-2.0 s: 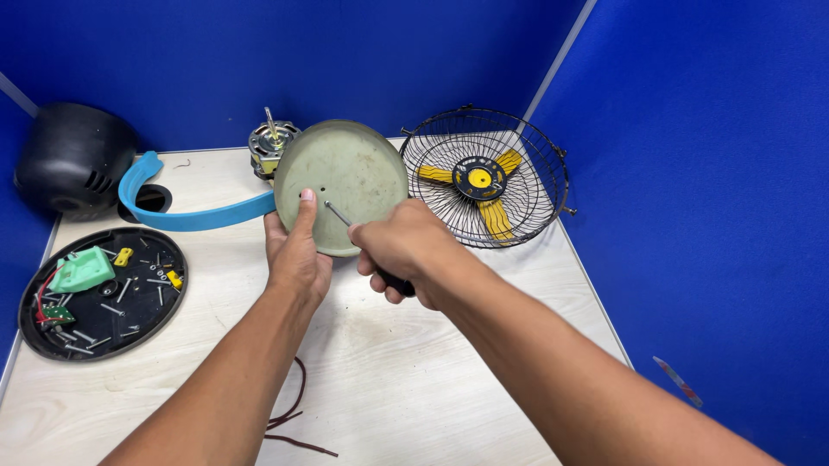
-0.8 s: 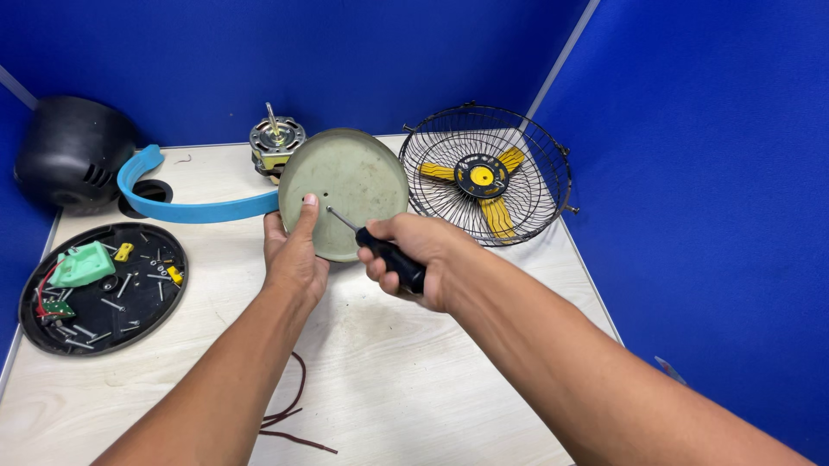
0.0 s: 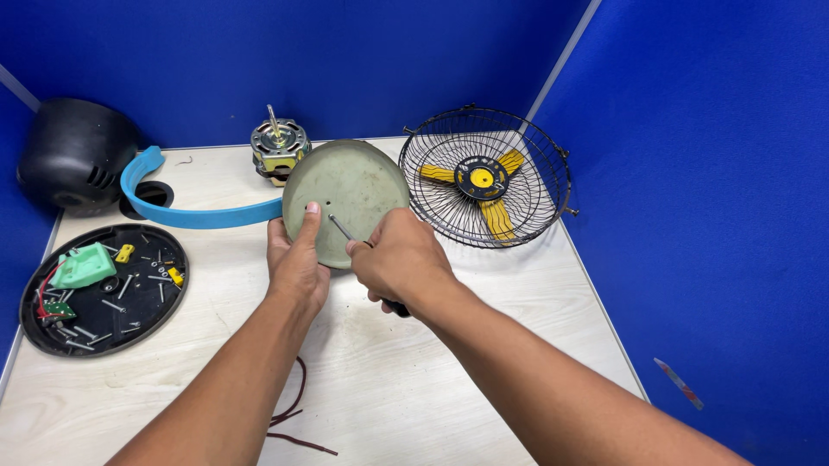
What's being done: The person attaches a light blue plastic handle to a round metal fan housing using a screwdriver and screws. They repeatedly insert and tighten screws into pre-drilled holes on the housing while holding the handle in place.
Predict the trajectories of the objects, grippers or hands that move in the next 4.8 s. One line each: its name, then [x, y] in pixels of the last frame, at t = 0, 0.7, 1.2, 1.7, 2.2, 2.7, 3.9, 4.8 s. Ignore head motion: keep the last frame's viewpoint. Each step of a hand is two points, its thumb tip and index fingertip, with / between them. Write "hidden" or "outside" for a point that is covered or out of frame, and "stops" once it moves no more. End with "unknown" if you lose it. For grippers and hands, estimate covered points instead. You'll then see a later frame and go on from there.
black-handled screwdriver: [368, 263] [376, 265] [375, 245] [375, 242] [384, 251] [376, 250] stops
right hand: [348, 248]/[367, 276] [355, 255]/[355, 263] [390, 273]/[386, 248] [384, 261]/[385, 256] [383, 232]/[371, 249] [367, 264]/[390, 272] [359, 229]/[352, 260] [366, 226]/[362, 247]

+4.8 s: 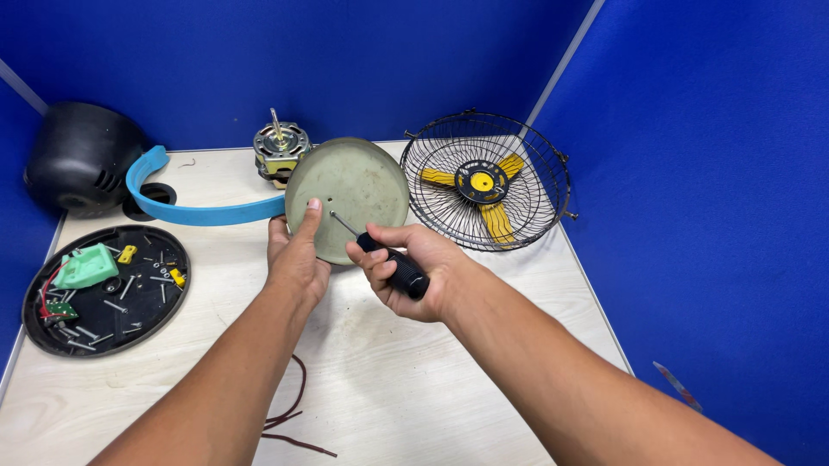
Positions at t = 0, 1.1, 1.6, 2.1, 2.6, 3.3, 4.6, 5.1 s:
round pale green metal housing: [346, 201] [351, 191] [345, 186] [347, 192] [345, 192] [347, 189] [346, 171] [339, 169]
light blue curved plastic handle: [196, 215] [199, 205] [192, 206] [194, 204] [193, 205] [196, 203] [196, 191] [191, 191]
black-handled screwdriver: [378, 252] [371, 251] [361, 255] [375, 256] [371, 253] [373, 261] [403, 259] [406, 242]
small silver screw: [333, 214] [335, 205] [330, 202] [331, 208] [330, 208] [333, 206] [329, 190] [321, 188]
left hand: [314, 203]/[299, 202] [316, 192]/[304, 195] [311, 186]/[299, 187] [312, 195]/[301, 194] [312, 195]/[300, 196] [313, 190]/[301, 188] [313, 195]/[301, 175] [307, 198]/[297, 174]
right hand: [368, 223]/[363, 245] [354, 226]/[348, 248] [347, 235]/[357, 235] [361, 245]/[363, 243] [365, 240]/[355, 244] [341, 243]/[356, 243] [368, 228]/[385, 237] [373, 215]/[385, 220]

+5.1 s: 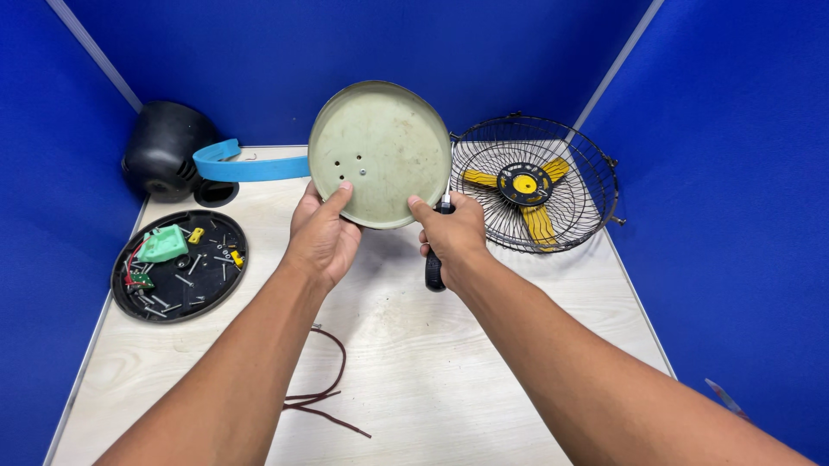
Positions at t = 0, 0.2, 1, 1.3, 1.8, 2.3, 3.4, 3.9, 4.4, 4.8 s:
round pale green metal housing: [380, 154] [374, 157] [379, 168] [379, 165] [373, 140] [382, 120] [356, 127] [360, 139] [364, 149] [370, 146]
light blue curved plastic handle: [245, 171] [239, 174] [242, 173] [240, 172] [229, 164] [232, 154] [211, 157] [223, 159] [229, 167] [234, 163]
black-handled screwdriver: [440, 221] [435, 228] [427, 285] [386, 282] [354, 285] stops
small silver screw: [361, 172] [356, 172] [360, 181] [360, 179] [352, 159] [356, 140] [333, 144] [343, 156] hidden hidden
small silver screw: hidden hidden hidden hidden hidden hidden hidden [352, 227] [325, 170] [325, 163]
left hand: [348, 181]/[340, 160] [338, 181]/[334, 165] [340, 188]/[337, 171] [340, 187]/[337, 169] [328, 168]/[327, 150] [330, 151]/[331, 136] [304, 153]/[313, 142] [320, 163]/[324, 147] [320, 171]/[329, 157] [324, 170]/[336, 154]
right hand: [410, 199]/[422, 206] [401, 206]/[412, 210] [412, 269]/[427, 265] [403, 295]/[388, 273] [322, 282]/[327, 271] [209, 280]/[232, 276] [285, 262]/[292, 263] [349, 239]/[357, 229] [329, 175]/[332, 167] [330, 159]/[331, 153]

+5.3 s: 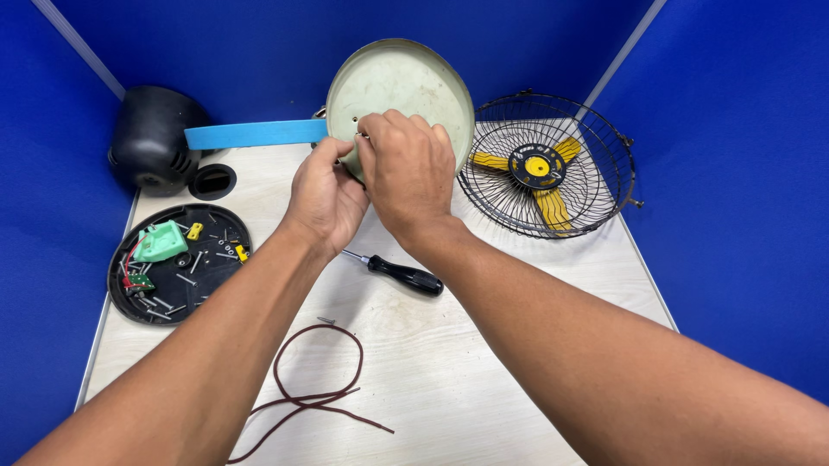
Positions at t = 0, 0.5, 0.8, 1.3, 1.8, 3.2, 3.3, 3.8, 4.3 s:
round pale green metal housing: [400, 119] [405, 134] [403, 138] [404, 143] [401, 144] [400, 152] stops
light blue curved plastic handle: [253, 133] [257, 142] [253, 146] [254, 148] [254, 138] [258, 159] stops
black-handled screwdriver: [390, 269] [390, 269] [390, 269] [390, 269] [390, 269] [429, 234] stops
small silver screw: [358, 136] [364, 147] [363, 150] [362, 153] [360, 156] [363, 168] stops
left hand: [346, 134]/[370, 133] [337, 137]/[378, 132] [337, 145]/[373, 141] [339, 148]/[373, 143] [331, 143]/[359, 134] [364, 172]/[353, 163] stops
right hand: [359, 140]/[363, 140] [368, 151]/[374, 150] [357, 136]/[374, 169] [359, 149]/[375, 171] [375, 233]/[396, 251] [429, 249]/[440, 236] [427, 247]/[436, 237] [419, 245]/[426, 237] [422, 242]/[431, 236]

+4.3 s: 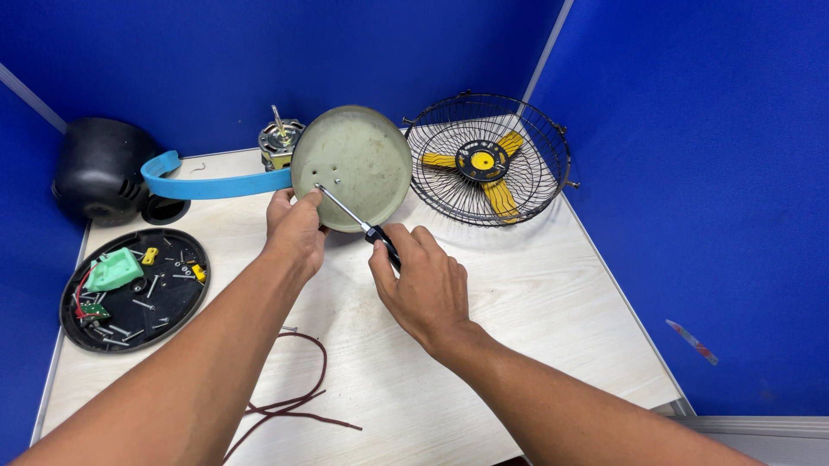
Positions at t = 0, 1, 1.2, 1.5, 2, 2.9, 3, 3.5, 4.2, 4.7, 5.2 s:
round pale green metal housing: [351, 168] [350, 168] [350, 168] [350, 169] [349, 168] [354, 179] [355, 180] [361, 181] stops
light blue curved plastic handle: [210, 188] [209, 188] [209, 187] [210, 188] [209, 187] [214, 201] [214, 202] [204, 208] [214, 222] stops
small silver screw: [337, 181] [335, 181] [335, 181] [336, 182] [335, 181] [340, 192] [341, 193] [348, 196] stops
small silver screw: [317, 185] [316, 185] [316, 185] [317, 186] [316, 185] [323, 196] [323, 197] [331, 202] stops
left hand: [316, 189]/[308, 182] [314, 188]/[302, 184] [315, 187]/[303, 185] [314, 188]/[304, 184] [314, 188]/[302, 184] [318, 201]/[310, 192] [320, 202]/[312, 194] [322, 216]/[277, 189] [334, 225]/[307, 205] [330, 222]/[312, 211] [331, 218]/[315, 212]
right hand: [377, 248]/[387, 241] [374, 253]/[384, 253] [375, 254]/[386, 252] [376, 253]/[386, 248] [370, 249]/[384, 241] [366, 249]/[386, 253] [367, 239]/[376, 262] [369, 261]/[385, 260] [373, 268]/[388, 258] [375, 269]/[388, 260] [370, 260]/[372, 281]

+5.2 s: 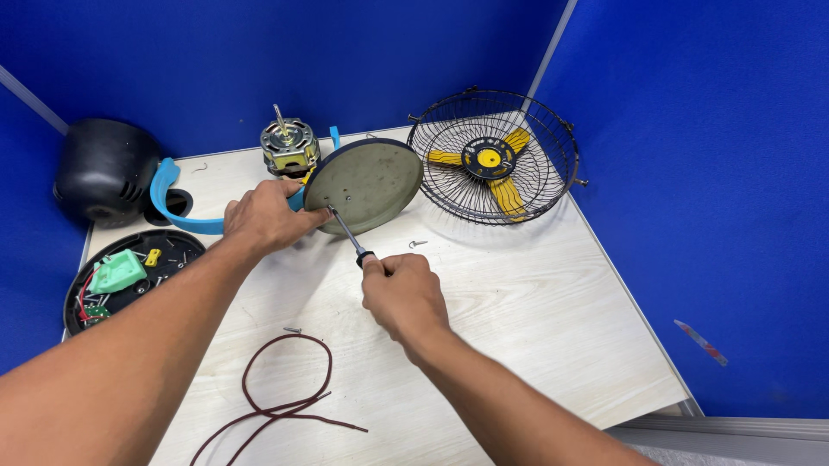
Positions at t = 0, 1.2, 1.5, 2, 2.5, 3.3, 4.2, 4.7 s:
right hand: [366, 267]/[368, 289] [371, 247]/[377, 271] [373, 249]/[378, 277] [365, 258]/[382, 272] [368, 252]/[383, 270] [360, 255]/[387, 263] [371, 254]/[387, 276] [366, 254]/[383, 273]

